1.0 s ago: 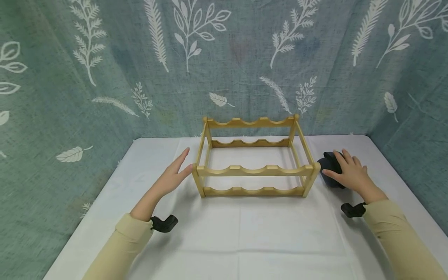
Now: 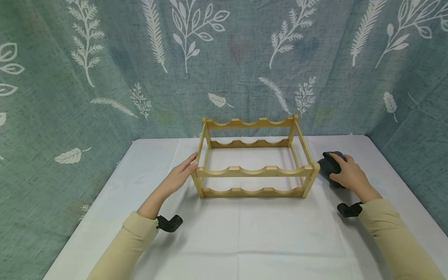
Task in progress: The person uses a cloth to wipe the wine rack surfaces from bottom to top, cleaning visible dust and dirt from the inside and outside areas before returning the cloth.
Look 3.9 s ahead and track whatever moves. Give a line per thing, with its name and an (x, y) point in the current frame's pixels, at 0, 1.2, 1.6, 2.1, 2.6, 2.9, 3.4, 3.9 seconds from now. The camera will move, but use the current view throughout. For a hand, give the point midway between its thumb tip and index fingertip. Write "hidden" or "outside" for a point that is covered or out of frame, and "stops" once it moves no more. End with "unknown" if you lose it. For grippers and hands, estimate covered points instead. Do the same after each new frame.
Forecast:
dark blue-gray folded cloth: (331, 168) (285, 203) (244, 216) (220, 213) (220, 208) (212, 206) (230, 206) (270, 207)
right hand: (321, 164) (273, 195) (233, 209) (209, 207) (212, 203) (204, 201) (223, 200) (265, 200)

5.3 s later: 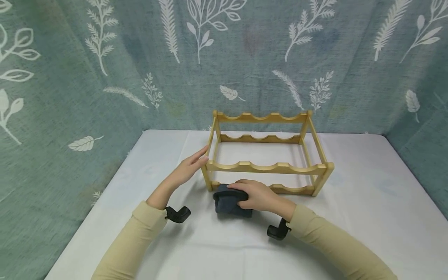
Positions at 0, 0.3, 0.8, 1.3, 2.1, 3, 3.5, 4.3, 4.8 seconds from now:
dark blue-gray folded cloth: (232, 201) (222, 200) (248, 203) (286, 206) (290, 208) (328, 207) (342, 193) (342, 193) (315, 188)
right hand: (225, 195) (215, 193) (243, 197) (281, 199) (281, 205) (320, 201) (335, 187) (333, 186) (307, 183)

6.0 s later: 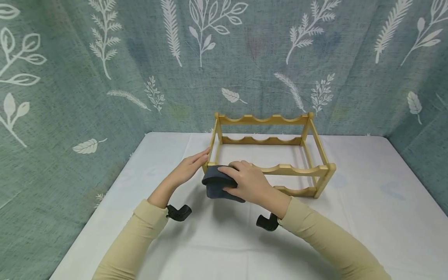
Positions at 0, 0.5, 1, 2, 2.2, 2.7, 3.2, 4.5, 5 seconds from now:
dark blue-gray folded cloth: (221, 184) (271, 187) (328, 190) (264, 194) (235, 190) (210, 192) (211, 192) (338, 183) (343, 155)
right hand: (214, 179) (263, 183) (323, 184) (256, 190) (227, 186) (203, 189) (204, 188) (336, 175) (339, 148)

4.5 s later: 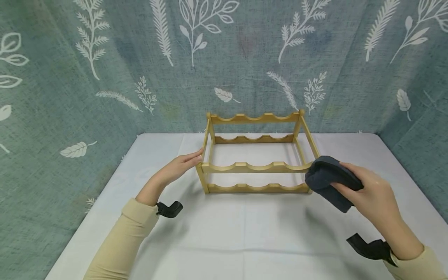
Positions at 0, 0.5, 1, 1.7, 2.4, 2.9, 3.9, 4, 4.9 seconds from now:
dark blue-gray folded cloth: (331, 181) (336, 154) (338, 168) (310, 197) (336, 141) (342, 153) (320, 180) (312, 181) (219, 230)
wooden wine rack: (257, 153) (257, 153) (261, 158) (260, 165) (260, 165) (264, 169) (255, 168) (251, 166) (247, 161)
left hand: (194, 153) (195, 154) (194, 155) (188, 137) (221, 169) (216, 164) (209, 142) (207, 139) (204, 164)
right hand: (329, 174) (332, 146) (332, 162) (299, 185) (327, 132) (332, 145) (310, 177) (304, 179) (212, 234)

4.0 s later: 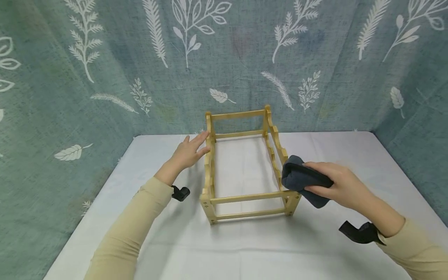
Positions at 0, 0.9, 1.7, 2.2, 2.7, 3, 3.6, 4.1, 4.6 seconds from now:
dark blue-gray folded cloth: (305, 180) (214, 231) (275, 224) (298, 212) (292, 218) (290, 224) (262, 207) (218, 206) (208, 209)
left hand: (202, 140) (199, 165) (200, 160) (200, 160) unknown
right hand: (297, 178) (207, 235) (268, 225) (287, 209) (282, 217) (282, 218) (253, 201) (211, 201) (200, 204)

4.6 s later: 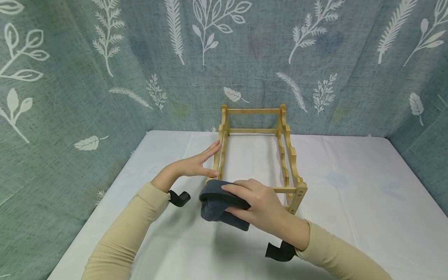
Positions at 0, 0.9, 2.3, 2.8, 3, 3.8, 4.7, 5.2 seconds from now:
dark blue-gray folded cloth: (223, 204) (218, 216) (314, 199) (323, 160) (310, 139) (266, 132) (257, 140) (284, 137)
wooden wine rack: (254, 159) (254, 159) (254, 159) (254, 159) (258, 162) (272, 168) (270, 168) (276, 164)
right hand: (215, 199) (208, 211) (309, 189) (316, 152) (304, 130) (255, 123) (250, 132) (280, 132)

